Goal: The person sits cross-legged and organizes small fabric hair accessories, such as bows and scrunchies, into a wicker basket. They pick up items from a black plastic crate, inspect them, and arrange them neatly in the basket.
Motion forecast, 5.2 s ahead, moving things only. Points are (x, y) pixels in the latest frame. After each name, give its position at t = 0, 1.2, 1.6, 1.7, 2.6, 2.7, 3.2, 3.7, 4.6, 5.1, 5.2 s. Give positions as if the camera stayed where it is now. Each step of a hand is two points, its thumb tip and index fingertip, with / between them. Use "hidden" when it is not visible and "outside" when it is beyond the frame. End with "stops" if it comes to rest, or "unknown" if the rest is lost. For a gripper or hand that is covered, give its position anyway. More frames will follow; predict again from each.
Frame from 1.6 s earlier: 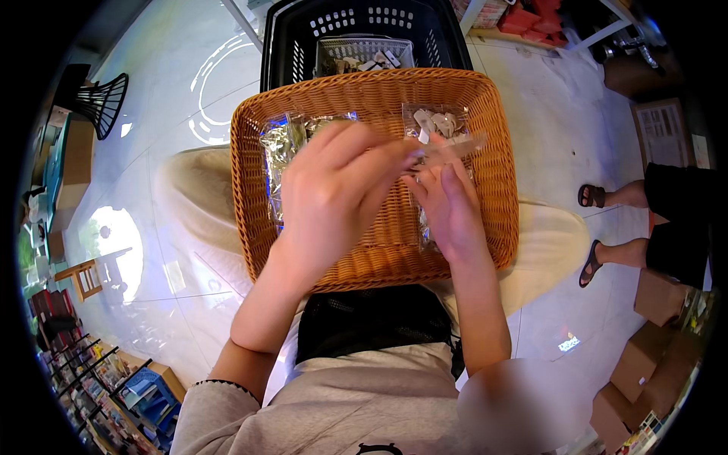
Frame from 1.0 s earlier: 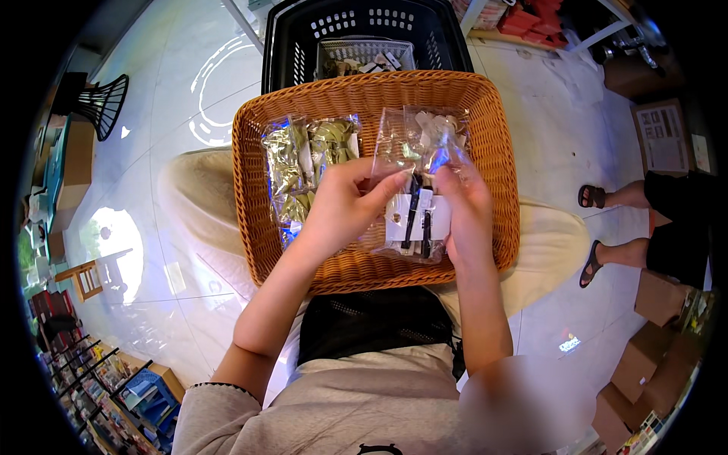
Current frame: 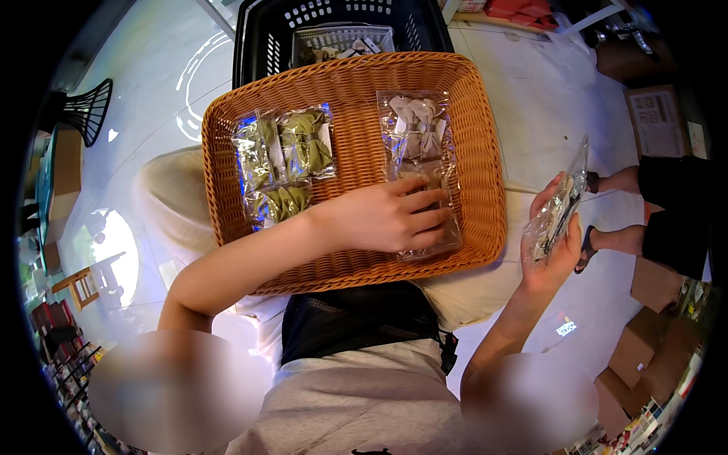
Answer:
cream bow clips in clear bag: (557, 214) (521, 202) (515, 201) (518, 203) (510, 206) (510, 207) (452, 238) (422, 203) (426, 200) stops
taupe bow clips in clear bag: (425, 208) (361, 131) (360, 131) (362, 131) stops
left hand: (416, 231)/(439, 225) (348, 155)/(378, 113) (382, 154)/(401, 122) (387, 172)/(403, 127) (420, 164)/(440, 119) (425, 174)/(443, 122) (426, 239)/(454, 188) (364, 211)/(365, 179) (384, 237)/(397, 228) (404, 200)/(408, 142) (409, 202)/(406, 142)
right hand: (573, 216)/(563, 180) (543, 198)/(522, 172) (538, 197)/(517, 171) (539, 198)/(518, 172) (529, 199)/(517, 172) (533, 206)/(526, 174) (473, 254)/(471, 229) (387, 250)/(396, 202) (438, 222)/(453, 197) stops

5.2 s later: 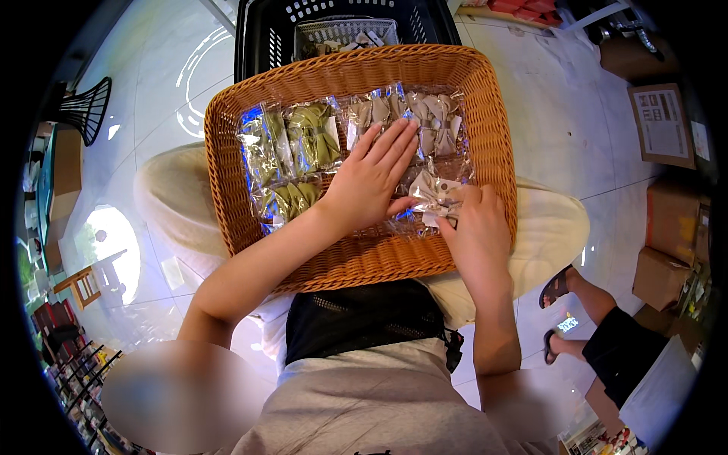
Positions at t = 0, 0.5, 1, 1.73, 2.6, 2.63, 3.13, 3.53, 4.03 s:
orange wicker basket: (361, 165) (360, 166) (446, 177) (558, 130) (540, 128) (539, 127) (538, 126) (540, 126) (530, 130)
cream bow clips in clear bag: (437, 196) (546, 180) stops
bunch of beige fabric bows: hidden hidden hidden hidden (346, 102) (354, 110) (370, 132) stops
left hand: (416, 199)/(414, 138) (417, 201)/(413, 132) (226, 23)/(230, 13) (354, 144)/(349, 116) (353, 95)/(358, 94) (358, 101)/(364, 99) (341, 93)/(318, 97) (360, 97)/(344, 101) (376, 52)/(375, 45)
right hand: (445, 219)/(466, 194) (490, 171)/(482, 168) (597, 238)/(595, 228) (608, 260)/(595, 255) (607, 246)/(596, 248) (607, 246)/(596, 248) (607, 250)/(594, 246) stops

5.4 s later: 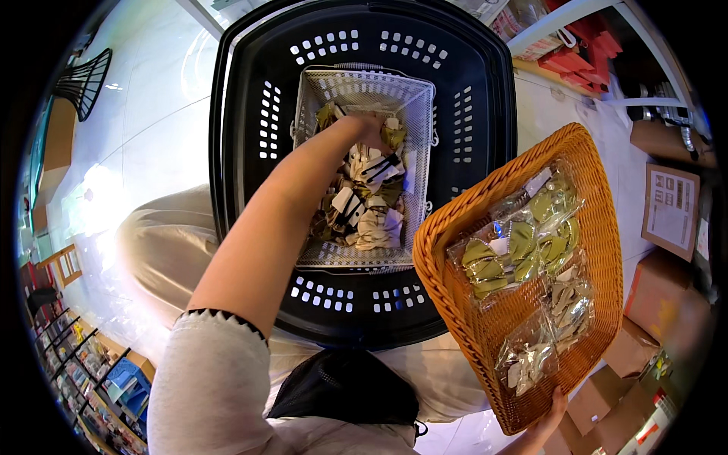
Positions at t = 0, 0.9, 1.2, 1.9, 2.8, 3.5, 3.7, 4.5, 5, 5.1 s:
orange wicker basket: (532, 279) (533, 273) (533, 268) (364, 307) (350, 341) stops
olive green bows on white card: hidden hidden (369, 90) (152, 163) (398, 346) (420, 315) stops
cream pearl bows on white card: hidden hidden (336, 151) (219, 266) (368, 374) (336, 362) (340, 361) (457, 357) (432, 373) (419, 371)
ivory gold-trimmed bows on white card: hidden hidden hidden (190, 200) (351, 323) (320, 297) (332, 298) (372, 320) (361, 332) (292, 312)
left hand: (387, 152)/(381, 120) (365, 177)/(366, 168) (342, 110)/(338, 104) (152, 244)/(170, 202) (357, 361)/(361, 339) (314, 337)/(325, 318) (318, 335)/(332, 321) (346, 348)/(352, 328) (325, 356)/(327, 345) (277, 352)/(285, 340)
right hand: (561, 387)/(558, 374) (563, 384)/(558, 369) (559, 384)/(556, 368) (492, 345)/(489, 326) (403, 358)/(423, 342) (347, 382)/(341, 377) (352, 379)/(351, 377) (475, 357)/(473, 335) (422, 372)/(446, 355) (400, 374)/(431, 358)

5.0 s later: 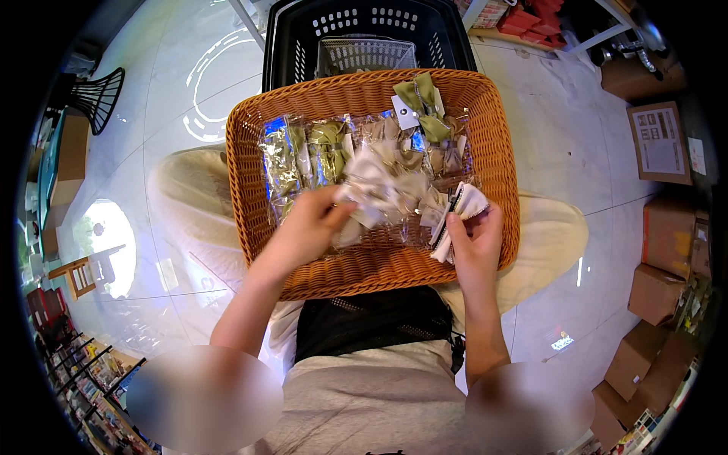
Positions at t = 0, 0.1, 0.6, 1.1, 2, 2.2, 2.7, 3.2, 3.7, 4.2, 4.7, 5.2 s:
cream pearl bows on white card: (457, 220) (444, 215) (392, 219) (388, 220) (390, 194) (393, 200) (397, 231) (395, 227) (381, 238) (384, 224) (389, 221) (397, 204)
ivory gold-trimmed bows on white card: (381, 182) (320, 149) (282, 136) (318, 140) (291, 130) stops
cream bows on white card: hidden (326, 194) (294, 198) (328, 201) (309, 167) stops
left hand: (349, 205)/(351, 204) (305, 183)/(312, 184) (263, 171)/(279, 161) (298, 174)/(314, 164) (368, 199)/(378, 196) (374, 206)/(385, 198) (385, 213)/(380, 213) (382, 205)/(380, 204) (384, 212)/(382, 206) (383, 202)/(379, 198) (386, 193)/(383, 189) (381, 214)/(376, 201)
right hand: (446, 213)/(465, 199) (426, 218)/(451, 199) (386, 225)/(406, 207) (390, 227)/(405, 207) (427, 213)/(431, 203) (426, 208)/(425, 202) (418, 200)/(409, 210) (421, 193)/(414, 210) (408, 215)/(402, 217) (405, 200)/(395, 200) (399, 200)/(397, 181) (412, 197)/(408, 173)

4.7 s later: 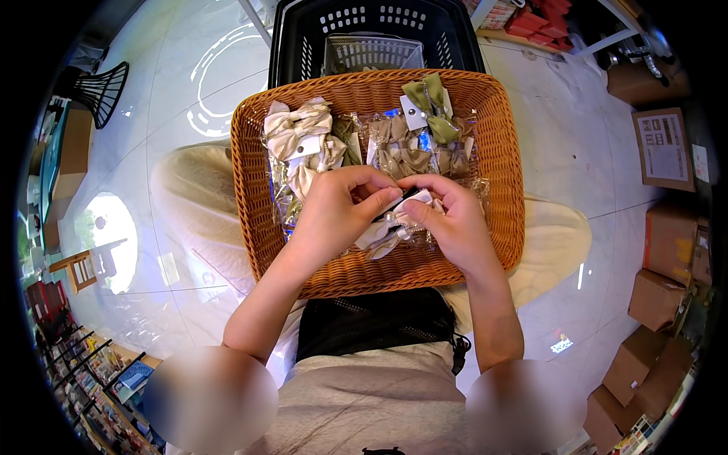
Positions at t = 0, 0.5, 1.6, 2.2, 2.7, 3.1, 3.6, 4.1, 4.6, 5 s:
cream pearl bows on white card: (395, 223) (403, 205) (413, 209) (394, 190) (414, 191) (403, 200) (402, 195) (413, 189) stops
left hand: (392, 195)/(389, 190) (387, 215)/(382, 202) (402, 222)/(405, 197) (376, 192)/(379, 174) (380, 179)/(383, 181) (376, 173)/(381, 177) (371, 163)/(382, 164) (403, 192)/(386, 147) (396, 193)/(377, 144) (394, 196)/(383, 154)
right hand: (405, 202)/(403, 182) (418, 200)/(415, 174) (445, 197)/(442, 191) (507, 179)/(494, 182) (460, 195)/(453, 201) (440, 189)/(433, 191) (433, 201)/(426, 205) (433, 199)/(422, 203) (441, 193)/(430, 199) (440, 192)/(426, 201)

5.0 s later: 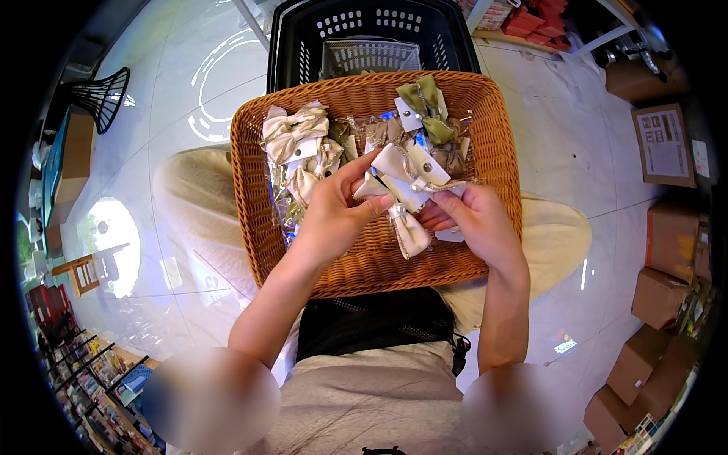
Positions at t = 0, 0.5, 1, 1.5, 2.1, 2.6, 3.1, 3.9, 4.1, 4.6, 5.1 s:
cream pearl bows on white card: (406, 193) (407, 175) (404, 198) (406, 196) (396, 219) (394, 221) (394, 219) (392, 220) (391, 220) (394, 220) (397, 220)
cream bows on white card: (313, 169) (313, 169) (313, 169) (313, 169) (313, 169) (313, 169) (313, 169) (320, 159) (325, 166) (398, 211) (441, 218)
left hand: (390, 196)/(379, 155) (378, 170)/(383, 159) (381, 172)/(384, 167) (377, 175)/(379, 173) (382, 224)/(382, 223) (377, 226)/(364, 204) (388, 230)/(381, 202) (328, 178)/(317, 161) (317, 188)/(314, 166) (381, 239)/(360, 181) (374, 201)/(371, 185)
right hand: (436, 192)/(423, 202) (421, 210)/(410, 209) (423, 222)/(416, 215) (437, 198)/(427, 197) (427, 176)/(429, 168) (412, 224)/(412, 201) (408, 225)/(407, 205) (413, 225)/(419, 219) (407, 228)/(414, 222) (396, 221)/(399, 200) (440, 210)/(454, 185)

